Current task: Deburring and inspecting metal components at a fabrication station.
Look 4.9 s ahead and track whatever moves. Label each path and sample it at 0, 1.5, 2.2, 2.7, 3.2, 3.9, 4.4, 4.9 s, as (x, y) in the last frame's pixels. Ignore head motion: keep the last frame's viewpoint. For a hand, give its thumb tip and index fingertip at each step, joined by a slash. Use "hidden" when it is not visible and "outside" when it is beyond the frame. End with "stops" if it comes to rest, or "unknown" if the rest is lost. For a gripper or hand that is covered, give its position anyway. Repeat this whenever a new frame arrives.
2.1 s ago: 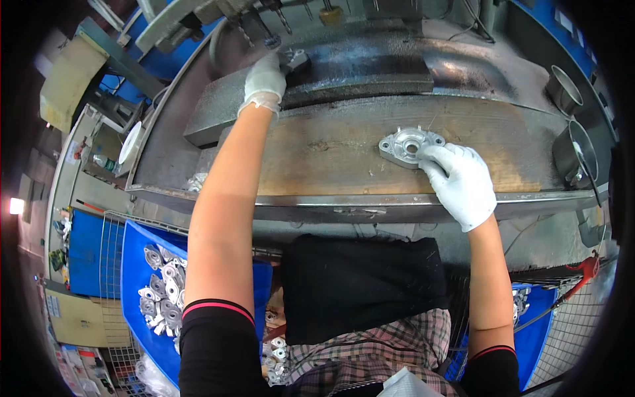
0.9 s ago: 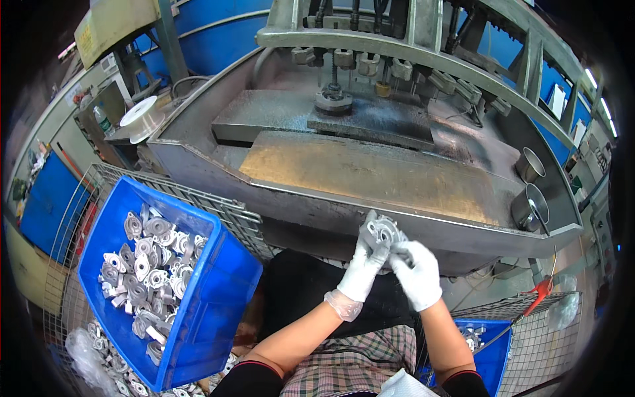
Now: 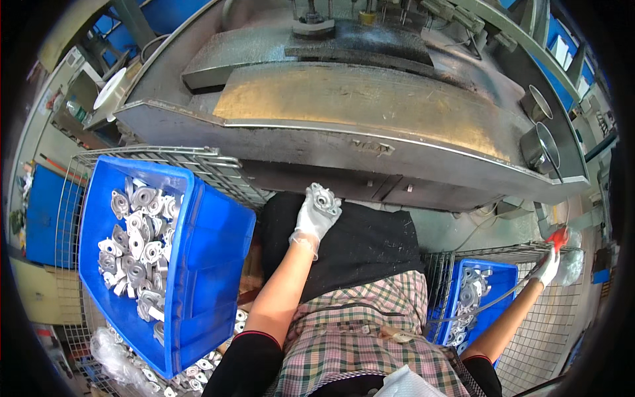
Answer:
red air blow gun: (558, 239) (370, 218) (356, 203) (353, 203) (360, 201) (353, 202) (361, 202) (361, 224)
left hand: (307, 187)/(322, 187) (309, 196)/(312, 186) (333, 214)/(329, 202) (333, 215)/(331, 201) (319, 208)/(322, 192) (334, 214)/(332, 200) (337, 214)/(332, 198) (303, 195)/(317, 188)
right hand: (555, 246)/(555, 243) (372, 234)/(380, 235) (356, 218)/(364, 220) (354, 217)/(362, 221) (360, 216)/(367, 220) (353, 218)/(362, 218) (361, 217)/(370, 213) (365, 238)/(373, 231)

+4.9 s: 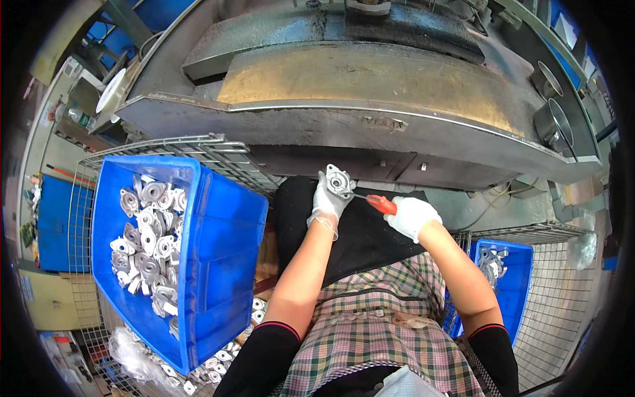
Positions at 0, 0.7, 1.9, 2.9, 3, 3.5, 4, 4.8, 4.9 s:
silver oval metal flange casting: (338, 182) (343, 181) (358, 79) (360, 78) (359, 78) (360, 78) (367, 77) (375, 77) (373, 78)
red air blow gun: (382, 204) (392, 202) (576, 230) stops
dark-handled brush: (567, 143) (567, 143) (567, 143) (576, 139) (581, 133) (572, 141) (500, 27) outside outside
left hand: (322, 176)/(337, 169) (328, 170)/(347, 168) (369, 87)/(367, 61) (366, 90)/(363, 63) (365, 91)/(362, 63) (367, 91)/(363, 65) (374, 90)/(367, 65) (380, 88)/(373, 65) (380, 89)/(373, 65)
right hand: (386, 218)/(394, 212) (398, 216)/(406, 211) (570, 226)/(572, 231) (582, 144)/(581, 141) (585, 143)/(585, 139) (575, 145)/(575, 143) (515, 33)/(510, 31) (475, 4)/(472, 2) (474, 5)/(472, 3)

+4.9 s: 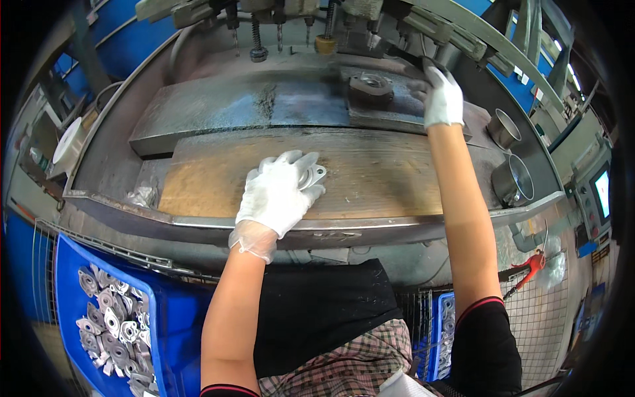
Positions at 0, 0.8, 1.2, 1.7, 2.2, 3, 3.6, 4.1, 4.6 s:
silver oval metal flange casting: (311, 176) (312, 175) (314, 175) (310, 176) (308, 176) (309, 155) (323, 177) (318, 174) (335, 272)
dark-handled brush: (405, 56) (365, 85) (332, 89) (276, 90) (366, 93) (531, 188) (527, 198) stops
left hand: (319, 189)/(311, 159) (316, 188)/(308, 157) (318, 186)/(310, 159) (317, 186)/(305, 167) (317, 188)/(306, 157) (322, 170)/(316, 131) (330, 191)/(324, 156) (326, 185)/(317, 156) (312, 252)/(343, 249)
right hand: (430, 65)/(426, 61) (388, 87)/(387, 88) (354, 90)/(357, 87) (277, 95)/(281, 91) (378, 89)/(373, 91) (531, 185)/(530, 188) (545, 215)/(544, 206) (545, 258)/(548, 256) (524, 269)/(526, 264)

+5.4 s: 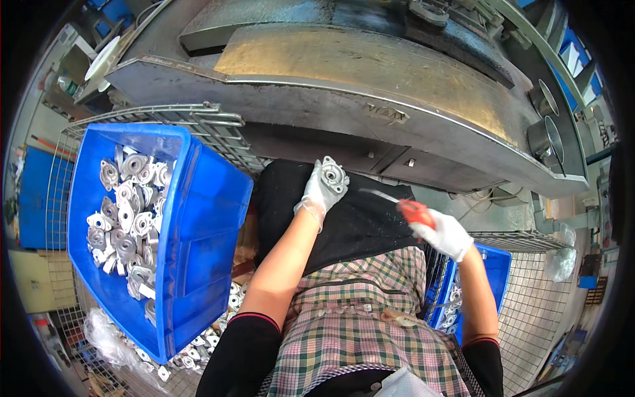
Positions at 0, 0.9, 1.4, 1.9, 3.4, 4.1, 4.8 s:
red air blow gun: (416, 212) (379, 197) (377, 194) (376, 193) (359, 171) (374, 172) (362, 173)
left hand: (317, 160)/(337, 162) (323, 162)/(342, 157) (340, 186)/(337, 177) (340, 188)/(338, 177) (314, 173)/(327, 162) (320, 167)/(337, 163) (342, 192)/(340, 177)
right hand: (414, 227)/(420, 222) (382, 210)/(395, 206) (381, 206)/(391, 200) (380, 206)/(390, 201) (361, 184)/(373, 180) (370, 184)/(381, 182) (365, 186)/(375, 182)

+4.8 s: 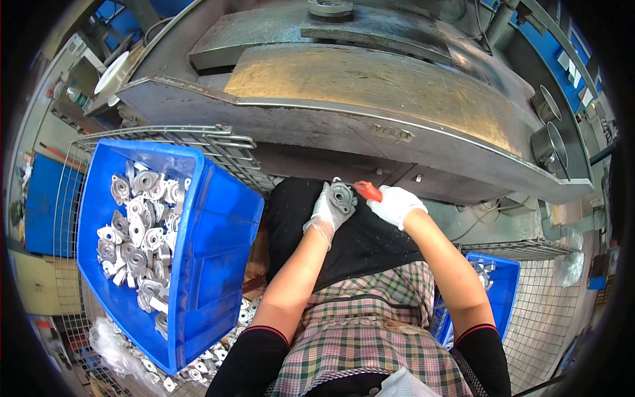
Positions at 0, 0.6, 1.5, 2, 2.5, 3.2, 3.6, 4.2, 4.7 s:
silver oval metal flange casting: (341, 197) (344, 195) (338, 195) (348, 196) (398, 209) (468, 256) hidden hidden hidden
red air blow gun: (368, 191) (382, 203) (384, 216) (490, 207) (556, 235) stops
left hand: (349, 209)/(347, 194) (349, 202)/(349, 188) (324, 183)/(341, 179) (330, 181)/(355, 183) (382, 187)/(410, 199) (419, 222)/(414, 217) (347, 214)/(341, 195) (156, 284)/(160, 260) (152, 234)/(152, 227)
right hand: (371, 202)/(381, 199) (384, 216)/(394, 212) (388, 229)/(398, 223) (481, 219)/(484, 208) (557, 240)/(562, 242) (473, 259)/(473, 251) (501, 230)/(501, 223) (352, 31)/(350, 23) (342, 6)/(343, 3)

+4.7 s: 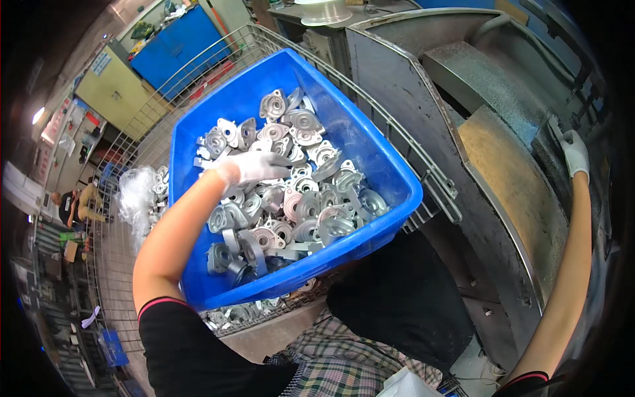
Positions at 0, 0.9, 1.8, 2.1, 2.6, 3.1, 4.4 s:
silver oval metal flange casting: (557, 131) (548, 258) stops
silver oval metal flange casting: hidden (298, 104) (529, 201) (532, 201) (533, 186) (557, 151) (561, 139)
red air blow gun: hidden hidden hidden hidden (582, 213) (581, 213) (570, 345)
left hand: (288, 176)/(289, 166) (294, 112)/(291, 116) (509, 204)/(515, 190) (513, 211)/(516, 189) (514, 188)/(523, 173) (541, 147)/(543, 137) (556, 138)/(553, 126)
right hand: (564, 141)/(565, 136) (553, 295)/(558, 287) unknown

